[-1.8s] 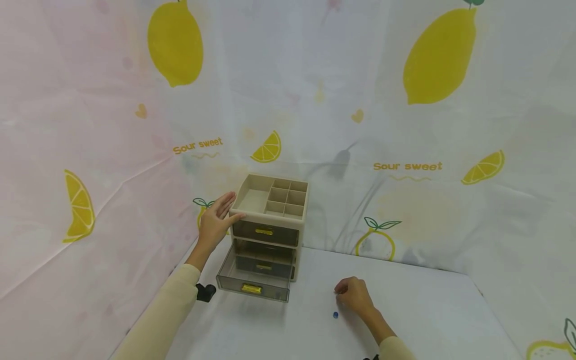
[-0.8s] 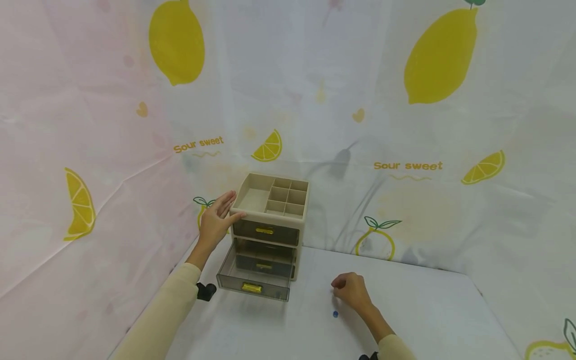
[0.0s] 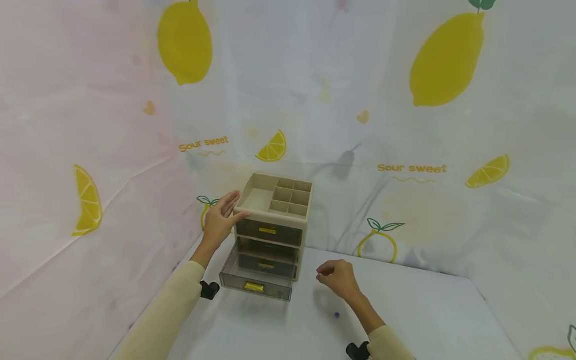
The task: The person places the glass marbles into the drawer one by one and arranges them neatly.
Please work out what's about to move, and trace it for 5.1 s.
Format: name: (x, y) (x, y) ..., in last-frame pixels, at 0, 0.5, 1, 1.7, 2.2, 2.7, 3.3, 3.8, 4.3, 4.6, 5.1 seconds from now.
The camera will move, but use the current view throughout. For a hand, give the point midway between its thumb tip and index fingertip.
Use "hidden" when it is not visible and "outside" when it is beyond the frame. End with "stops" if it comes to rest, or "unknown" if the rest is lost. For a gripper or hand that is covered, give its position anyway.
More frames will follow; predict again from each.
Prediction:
clear glass marble: (318, 275) (302, 260) (287, 252) (268, 262) (250, 268) (238, 270) (233, 272) (232, 273) (232, 274) hidden hidden
right hand: (313, 276) (297, 263) (281, 252) (263, 262) (244, 268) (232, 269) (226, 273) (226, 276) (227, 275) (232, 268) (269, 256)

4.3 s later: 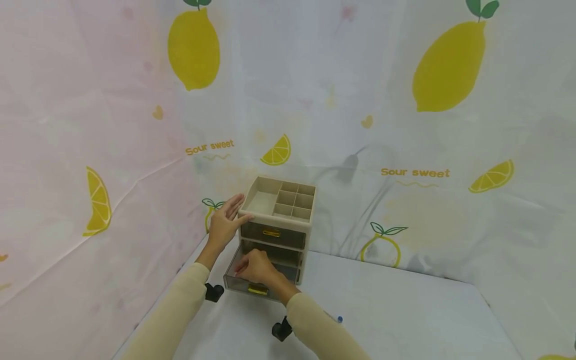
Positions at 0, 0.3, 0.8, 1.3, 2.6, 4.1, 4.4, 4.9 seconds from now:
blue glass marble: (340, 319) (340, 319) (340, 319) (340, 319) hidden (340, 316) (340, 316) (338, 307)
right hand: (231, 276) (236, 269) (272, 257) (305, 265) (331, 313) (335, 316) (334, 317) (332, 308)

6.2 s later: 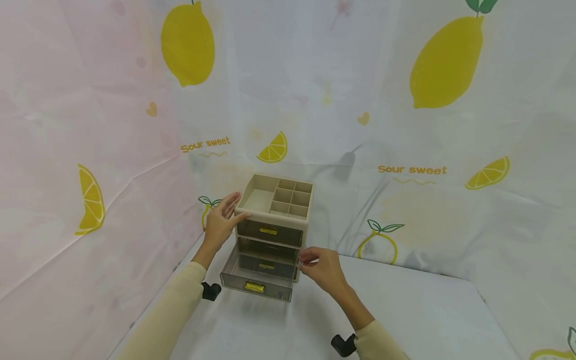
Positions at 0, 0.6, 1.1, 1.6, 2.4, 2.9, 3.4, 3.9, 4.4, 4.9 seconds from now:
blue glass marble: (301, 263) (280, 268) (273, 274) (270, 280) (269, 285) hidden hidden hidden hidden hidden
right hand: (294, 263) (274, 267) (265, 275) (265, 281) (267, 286) (265, 284) (256, 269) (250, 275) (238, 307) (239, 299)

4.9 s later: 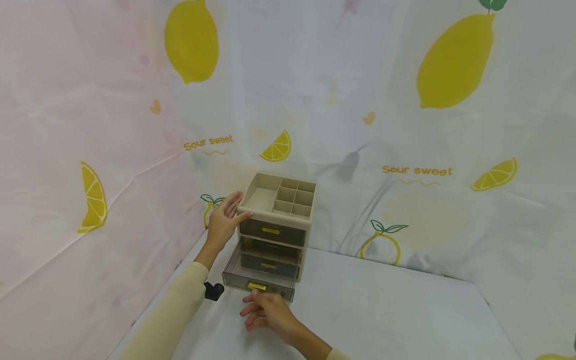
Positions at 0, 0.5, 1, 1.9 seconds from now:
translucent gray drawer with gold handle: (261, 273) (261, 272) (264, 261) (270, 250)
right hand: (240, 299) (243, 288) (246, 273) (257, 254)

